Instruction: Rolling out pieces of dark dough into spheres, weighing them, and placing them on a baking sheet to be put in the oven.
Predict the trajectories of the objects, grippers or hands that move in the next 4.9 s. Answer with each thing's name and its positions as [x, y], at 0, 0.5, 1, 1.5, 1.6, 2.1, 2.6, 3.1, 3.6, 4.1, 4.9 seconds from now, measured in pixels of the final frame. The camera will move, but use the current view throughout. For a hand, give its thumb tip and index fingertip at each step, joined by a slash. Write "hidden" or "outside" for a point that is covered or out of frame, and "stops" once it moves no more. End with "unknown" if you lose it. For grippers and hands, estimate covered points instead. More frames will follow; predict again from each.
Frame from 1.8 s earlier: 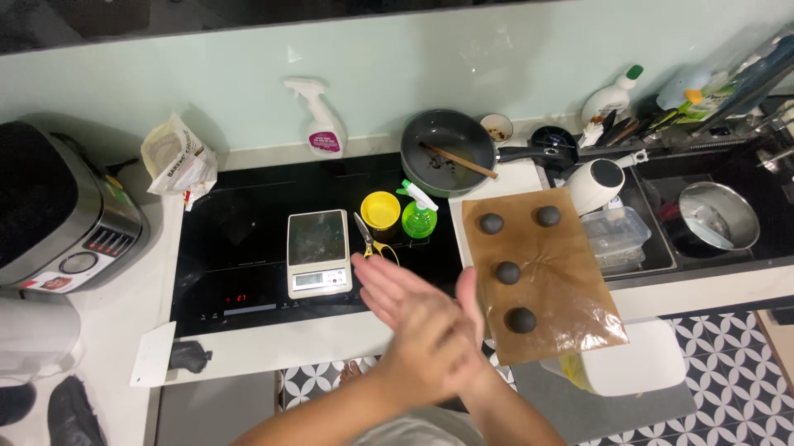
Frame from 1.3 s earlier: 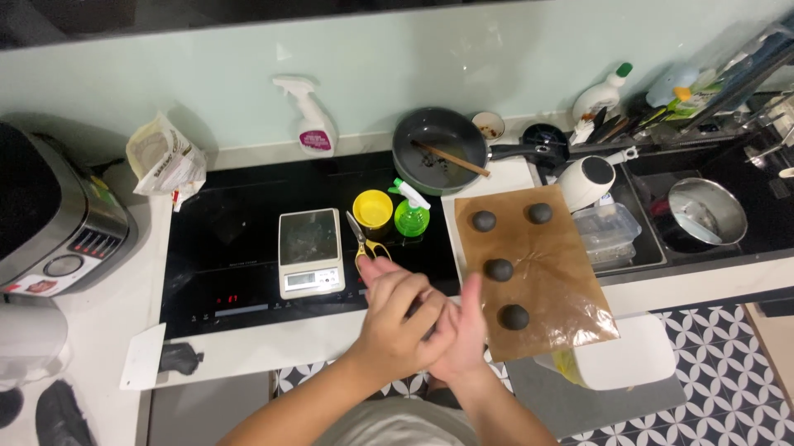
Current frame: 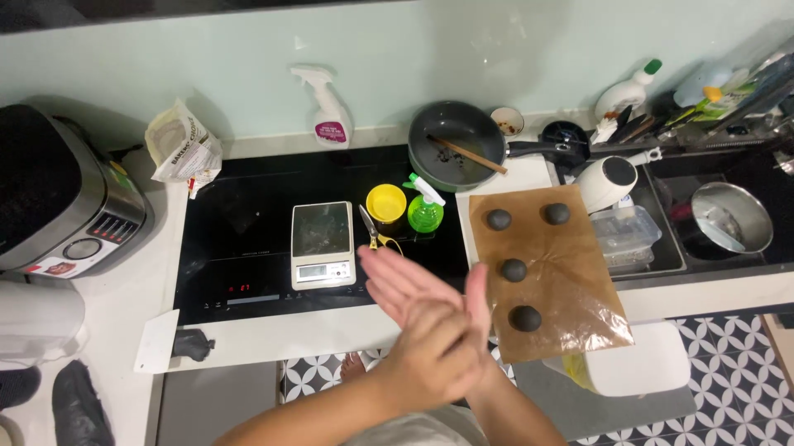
dark dough ball: [449, 344] [432, 311] [440, 334] [472, 334] [479, 334] [559, 348] [588, 312] [586, 324] [583, 252] [582, 255] [575, 253]
left hand: [471, 352]/[463, 330] [457, 323]/[456, 305] [469, 359]/[466, 333] [498, 347]/[496, 326] [511, 350]/[509, 331] [568, 367]/[572, 345] [591, 331]/[583, 275] [590, 343]/[588, 323] [582, 261]/[591, 245] [581, 276]/[590, 245] [431, 349]/[431, 339]
right hand: [491, 257]/[384, 249] [488, 266]/[383, 255] [511, 267]/[397, 253] [531, 261]/[421, 246] [552, 268]/[438, 248] [616, 282]/[502, 253] [632, 269]/[543, 251] [633, 306]/[572, 297] [634, 326]/[603, 316] [623, 329]/[598, 320] [533, 306]/[524, 301]

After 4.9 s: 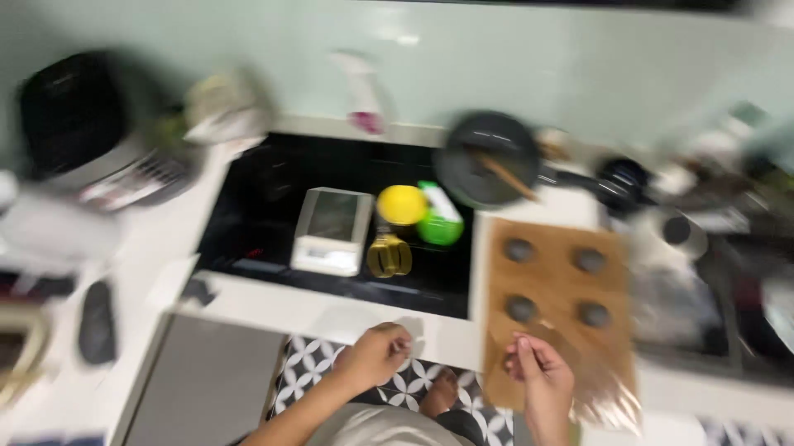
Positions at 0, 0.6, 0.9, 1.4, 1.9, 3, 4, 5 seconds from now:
white plastic dough scraper: [174, 280] [186, 270] [177, 268] [196, 282] [193, 314] [176, 289] [204, 305] [188, 311]
dark dough portion: [198, 292] [198, 292] [196, 286] [205, 282] [289, 203] [285, 191] stops
small dark dough scrap: hidden hidden hidden [127, 259] [127, 259] [184, 274] stops
left hand: [404, 353]/[408, 344] [194, 280]/[163, 275] [174, 276]/[154, 266] [185, 294]/[179, 279] [186, 305]/[187, 306] [172, 287]/[165, 284] [207, 307]/[210, 297] [188, 305]/[190, 300]
right hand: [522, 344]/[515, 337] [213, 310]/[214, 286] [196, 302]/[200, 272] [209, 288]/[209, 275] [289, 212]/[284, 180] [217, 296]/[222, 279] [264, 219]/[263, 203] [308, 198]/[303, 183]

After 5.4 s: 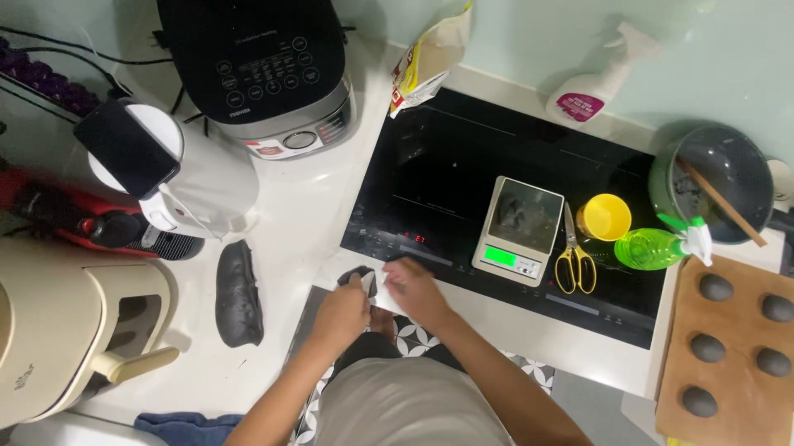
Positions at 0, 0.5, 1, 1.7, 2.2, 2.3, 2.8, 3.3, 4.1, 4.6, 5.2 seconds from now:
white plastic dough scraper: [366, 286] [364, 313] [359, 299] [357, 298] [353, 289] [347, 294] [345, 282] [333, 278] stops
dark dough portion: [512, 214] [512, 214] [512, 214] [512, 214] [512, 214] [512, 214] [512, 214] [507, 210] [652, 432] hidden hidden
left hand: [364, 301]/[356, 281] [363, 301]/[357, 297] [362, 295]/[344, 282] [358, 289]/[345, 280] [353, 283]/[337, 275] [347, 284]/[338, 280] [346, 272]/[330, 273] [514, 236]/[511, 203] [604, 442]/[644, 443] outside outside
right hand: [386, 284]/[385, 272] [378, 298]/[377, 288] [384, 288]/[379, 265] [427, 240]/[422, 227] [380, 274]/[375, 266] [380, 274]/[376, 264] [371, 284]/[370, 258] [506, 267]/[510, 250] [784, 415]/[669, 321] outside/[753, 380] outside/[769, 393]

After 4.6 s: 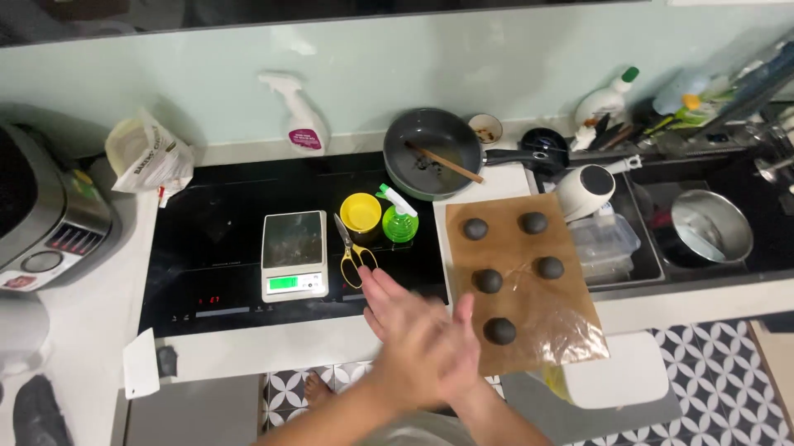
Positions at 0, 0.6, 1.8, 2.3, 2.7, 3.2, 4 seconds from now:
dark dough portion: hidden hidden [365, 336] [385, 365] [372, 331] [394, 370] [395, 354]
left hand: [469, 357]/[462, 331] [448, 356]/[451, 345] [400, 341]/[388, 325] [403, 381]/[406, 366] [398, 344]/[389, 317] [414, 374]/[412, 360] [424, 372]/[420, 349]
right hand: [476, 296]/[377, 274] [468, 300]/[357, 278] [424, 288]/[322, 278] [449, 274]/[342, 263] [439, 286]/[354, 285] [447, 268]/[336, 259] [416, 280]/[313, 273]

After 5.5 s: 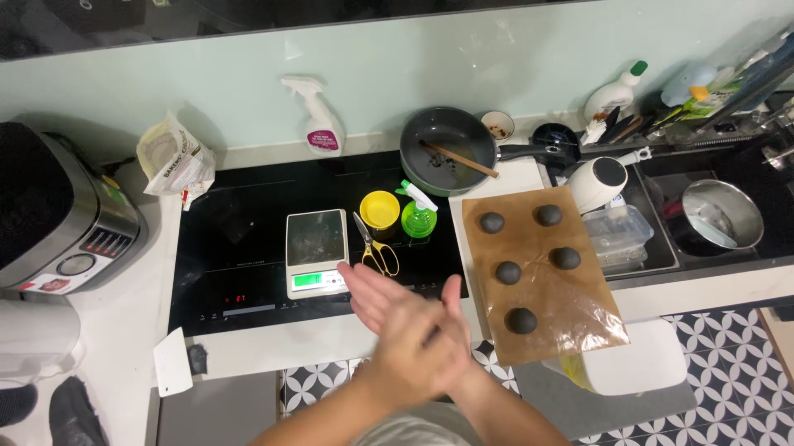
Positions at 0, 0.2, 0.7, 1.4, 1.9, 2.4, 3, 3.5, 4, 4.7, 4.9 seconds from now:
dark dough portion: [431, 336] [410, 325] [446, 366] [415, 324] [432, 344] [414, 319] [413, 317] [422, 340] [431, 350] [425, 346] [433, 353]
left hand: [459, 359]/[454, 340] [440, 334]/[432, 313] [472, 379]/[467, 358] [445, 336]/[437, 311] [458, 358]/[451, 339] [438, 328]/[429, 310] [451, 354]/[445, 330] [444, 361]/[440, 339] [460, 364]/[457, 343] [451, 370]/[444, 343] [460, 362]/[457, 345]
right hand: [470, 275]/[360, 268] [485, 268]/[377, 262] [494, 265]/[383, 257] [488, 262]/[378, 256] [477, 249]/[370, 243] [445, 276]/[360, 276] [452, 269]/[361, 265] [477, 262]/[381, 251] [469, 267]/[364, 260] [480, 268]/[382, 259] [466, 271]/[364, 264]

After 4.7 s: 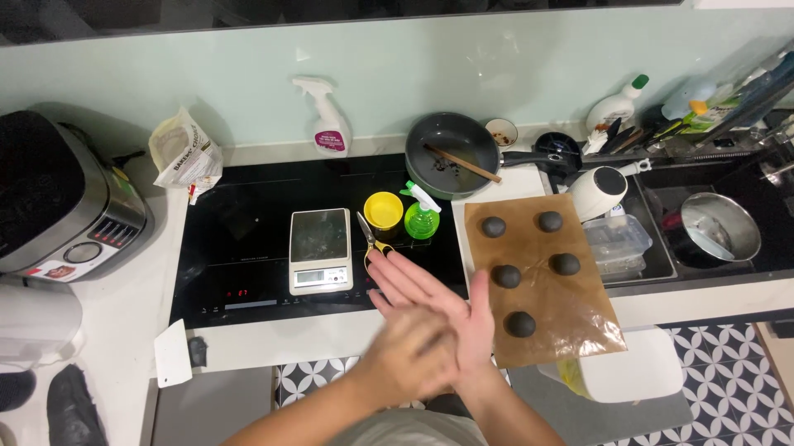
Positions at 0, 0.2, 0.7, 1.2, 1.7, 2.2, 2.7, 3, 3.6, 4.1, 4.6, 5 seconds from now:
dark dough portion: [432, 342] [440, 348] [422, 317] [432, 338] [447, 347] [453, 320] [463, 346] [455, 343] [449, 346] [459, 350] [441, 320] [461, 354]
left hand: [456, 367]/[450, 340] [465, 359]/[463, 342] [445, 326]/[440, 310] [460, 362]/[452, 337] [475, 362]/[469, 338] [474, 331]/[475, 315] [484, 364]/[484, 342] [478, 363]/[475, 338] [472, 364]/[469, 341] [485, 364]/[481, 344] [469, 330]/[465, 309] [491, 373]/[487, 351]
right hand: [487, 267]/[391, 255] [474, 269]/[373, 260] [473, 273]/[379, 263] [488, 260]/[389, 248] [482, 272]/[379, 260] [512, 279]/[413, 261] [528, 276]/[426, 256] [517, 272]/[417, 255] [513, 270]/[409, 253] [498, 273]/[396, 257] [492, 275]/[400, 261] [495, 280]/[391, 265]

